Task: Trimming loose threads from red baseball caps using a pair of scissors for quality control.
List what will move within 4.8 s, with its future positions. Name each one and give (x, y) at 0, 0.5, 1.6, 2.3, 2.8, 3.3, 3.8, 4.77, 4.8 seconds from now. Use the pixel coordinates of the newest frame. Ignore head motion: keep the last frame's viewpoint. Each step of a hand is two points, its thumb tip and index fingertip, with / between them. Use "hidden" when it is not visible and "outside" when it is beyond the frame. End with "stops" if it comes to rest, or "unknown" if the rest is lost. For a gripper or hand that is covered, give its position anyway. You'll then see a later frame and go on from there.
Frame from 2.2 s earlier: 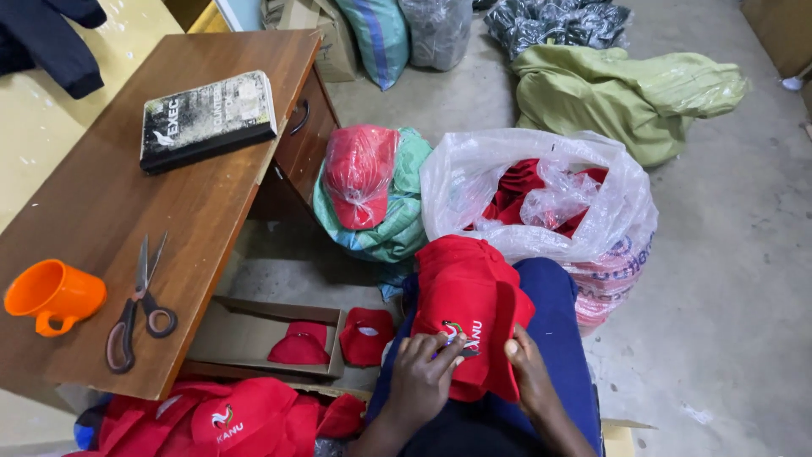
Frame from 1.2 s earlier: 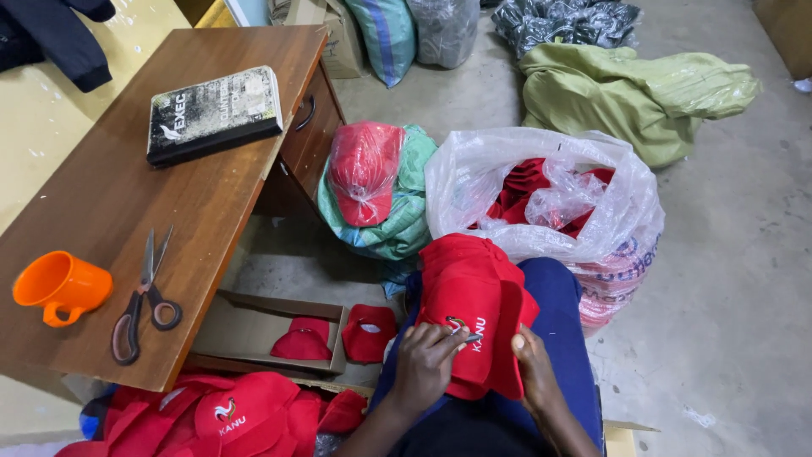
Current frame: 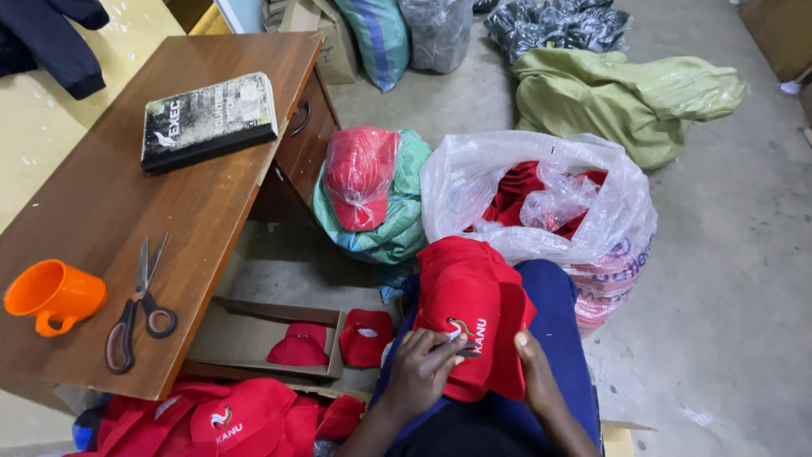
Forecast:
red KANU baseball cap: (473, 334) (469, 336) (471, 334) (467, 336) (467, 334) (467, 336) (458, 344) (465, 336) (468, 336)
small purple-handled thread snips: (462, 352) (463, 352) (461, 345) (444, 342) (449, 336) (448, 337) (417, 308) (385, 301) (386, 299)
left hand: (458, 357)/(465, 337) (460, 360)/(464, 337) (460, 351)/(466, 337) (449, 350)/(453, 328) (446, 343)/(459, 328) (444, 342)/(457, 327) (419, 320)/(427, 306) (394, 298)/(400, 285) (395, 300)/(400, 285)
right hand: (518, 333)/(489, 320) (515, 328)/(480, 324) (522, 332)/(485, 314) (519, 329)/(485, 308) (516, 328)/(481, 309) (510, 331)/(484, 309) (521, 329)/(494, 312) (546, 329)/(515, 307) (546, 330)/(515, 307)

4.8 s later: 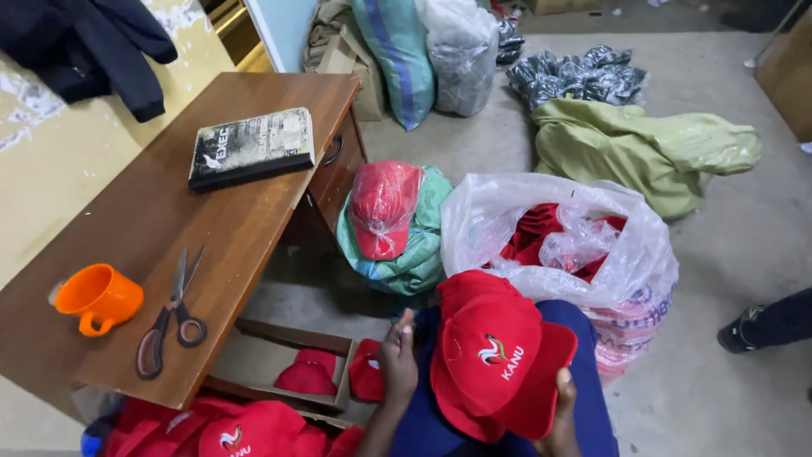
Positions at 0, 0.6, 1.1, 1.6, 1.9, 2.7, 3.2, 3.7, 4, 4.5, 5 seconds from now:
red KANU baseball cap: (500, 363) (161, 453) stops
red KANU baseball cap: hidden (522, 350) (477, 354) (486, 380) (494, 399) (493, 363) (488, 366) (468, 363) (473, 369) (468, 372) (475, 370)
small purple-handled thread snips: (403, 328) (313, 349) (393, 335) (464, 322) (454, 335) (428, 370) hidden hidden hidden (408, 403) (418, 404)
left hand: (412, 329)/(418, 315) (297, 363)/(307, 360) (215, 364)/(229, 356) (466, 326)/(469, 319) (476, 366)/(474, 365) (444, 367)/(448, 349) (430, 361)/(442, 345) (493, 410)/(476, 352) (466, 405)/(465, 372) (432, 393)/(435, 361) (434, 394)/(433, 362)
right hand: (563, 374)/(531, 348) (548, 322)/(550, 314) (473, 412)/(473, 419) (501, 420)/(510, 424) (511, 427)/(514, 411) (563, 384)/(530, 360) (508, 375)/(508, 365) (480, 389)/(459, 380) (478, 394)/(463, 376) (487, 386)/(484, 364) (531, 373)/(545, 366)

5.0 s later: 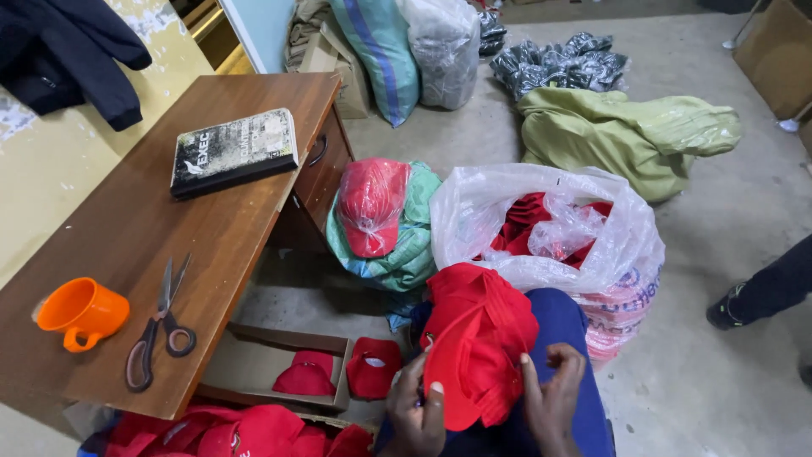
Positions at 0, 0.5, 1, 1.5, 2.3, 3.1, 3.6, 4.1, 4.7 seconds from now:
small purple-handled thread snips: (417, 396) (443, 378) (441, 344) (443, 349) (446, 347) (447, 347) (450, 345) (447, 346) (459, 362)
left hand: (433, 385)/(430, 354) (470, 384)/(461, 348) (445, 353)/(443, 319) (441, 357)/(445, 329) (442, 353)/(448, 328) (444, 352)/(453, 335) (446, 349)/(455, 334) (444, 349)/(453, 335) (457, 369)/(465, 350)
right hand: (527, 358)/(541, 350) (493, 390)/(470, 345) (508, 359)/(481, 338) (510, 369)/(482, 336) (513, 370)/(484, 337) (512, 373)/(483, 340) (516, 372)/(486, 341) (517, 371)/(484, 341) (512, 365)/(486, 339)

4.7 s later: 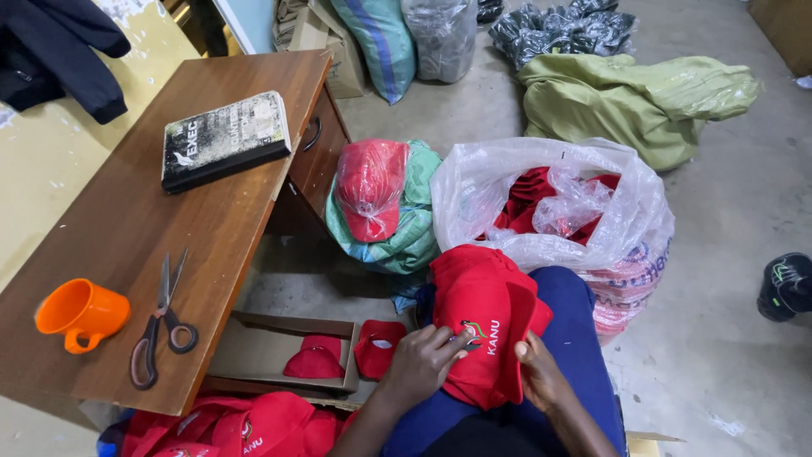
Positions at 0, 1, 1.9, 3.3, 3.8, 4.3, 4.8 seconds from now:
small purple-handled thread snips: (464, 344) (466, 342) (477, 338) (472, 331) (476, 349) (481, 346) (479, 343)
left hand: (463, 351)/(470, 332) (464, 346)/(473, 334) (479, 347)/(484, 324) (474, 345)/(481, 324) (475, 358)/(482, 336) (482, 355)/(484, 332) (480, 352)/(482, 334)
right hand: (518, 345)/(491, 319) (517, 347)/(490, 320) (527, 345)/(505, 323) (517, 355)/(499, 327) (524, 344)/(495, 323) (524, 348)/(498, 332) (522, 347)/(501, 334)

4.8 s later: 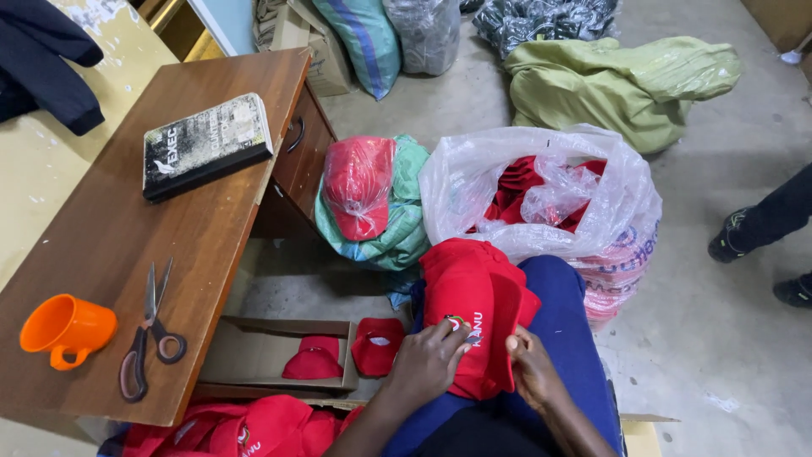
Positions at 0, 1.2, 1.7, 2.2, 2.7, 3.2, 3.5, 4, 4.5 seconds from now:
red KANU baseball cap: (475, 330) (474, 329) (474, 330) (475, 328) (475, 329) (475, 329) (474, 329) (487, 315) (374, 335)
small purple-handled thread snips: (466, 336) (467, 346) (469, 342) (470, 342) (470, 341) (470, 340) (469, 341) (376, 352) (268, 365)
left hand: (467, 345)/(469, 328) (468, 358)/(469, 334) (471, 356)/(469, 333) (470, 354)/(469, 331) (470, 351)/(471, 332) (468, 352)/(469, 332) (472, 354)/(470, 331) (419, 319)/(393, 293) (292, 355)/(284, 348)
right hand: (509, 338)/(489, 326) (509, 329)/(486, 319) (505, 330)/(491, 327) (507, 326)/(493, 330) (507, 326)/(492, 328) (504, 327)/(487, 324) (506, 328)/(488, 329) (528, 360)/(508, 346) (482, 352)/(454, 349)

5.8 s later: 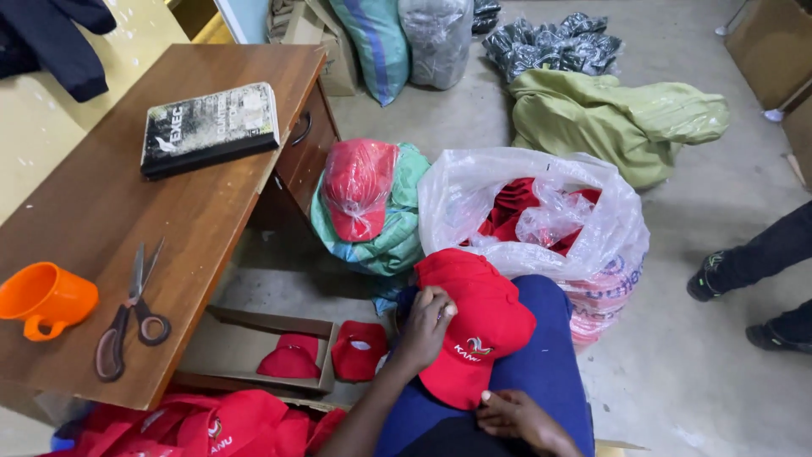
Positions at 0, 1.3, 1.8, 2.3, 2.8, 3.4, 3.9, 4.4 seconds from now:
red KANU baseball cap: (476, 340) (460, 356) (461, 315) (467, 326) (470, 327) (469, 330) stops
small purple-handled thread snips: hidden (395, 318) (387, 325) (401, 332) (409, 324) (440, 332) stops
left hand: (450, 303)/(455, 308) (413, 313)/(415, 302) (401, 317)/(409, 305) (412, 320)/(417, 313) (412, 329)/(409, 311) (442, 343)/(441, 316) stops
right hand: (485, 393)/(477, 403) (506, 367)/(508, 344) (519, 355)/(495, 334) (519, 341)/(493, 327) (520, 341)/(497, 316) (502, 349)/(478, 311) (506, 354)/(476, 313) (515, 358)/(478, 323)

